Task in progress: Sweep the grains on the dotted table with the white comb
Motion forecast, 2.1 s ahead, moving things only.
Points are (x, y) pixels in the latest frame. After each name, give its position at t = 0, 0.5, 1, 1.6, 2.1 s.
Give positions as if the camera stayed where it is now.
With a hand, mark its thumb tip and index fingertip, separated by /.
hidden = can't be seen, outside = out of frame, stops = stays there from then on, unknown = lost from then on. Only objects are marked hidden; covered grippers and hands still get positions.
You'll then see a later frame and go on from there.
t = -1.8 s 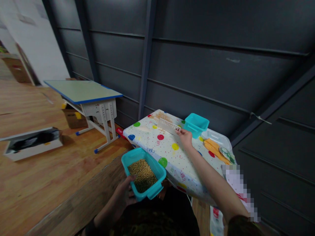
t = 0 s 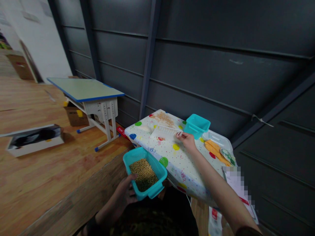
white slotted plastic comb: (166, 133) (170, 135) (170, 138) (176, 151) (173, 160)
right hand: (174, 134)/(178, 138) (178, 138)/(181, 141) (178, 141)/(180, 143) (186, 158)/(185, 161) (184, 167)/(183, 170)

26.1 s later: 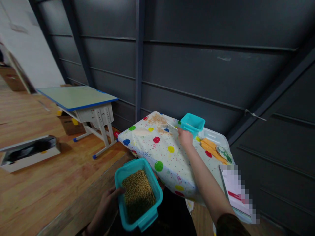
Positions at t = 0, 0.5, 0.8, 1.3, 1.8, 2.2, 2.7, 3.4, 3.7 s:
teal tub of beans: (139, 193) (139, 188) (140, 183) (141, 182) (142, 183) stops
white slotted plastic comb: (173, 128) (166, 133) (163, 134) (166, 129) (168, 134) (178, 129) (166, 141) (163, 145) (167, 142)
left hand: (130, 191)/(128, 188) (132, 188)/(127, 193) (132, 184)/(129, 190) (135, 181)/(128, 189) (135, 180)/(132, 185) (135, 183)/(133, 187) (138, 184)/(133, 186) (137, 184)/(133, 186) (138, 185)/(135, 185)
right hand: (180, 132)/(178, 129) (175, 137)/(172, 134) (171, 139)/(169, 136) (171, 129)/(170, 128) (173, 134)/(172, 133) (183, 131)/(182, 128) (178, 151)/(171, 143) (176, 156)/(168, 149) (180, 153)/(173, 145)

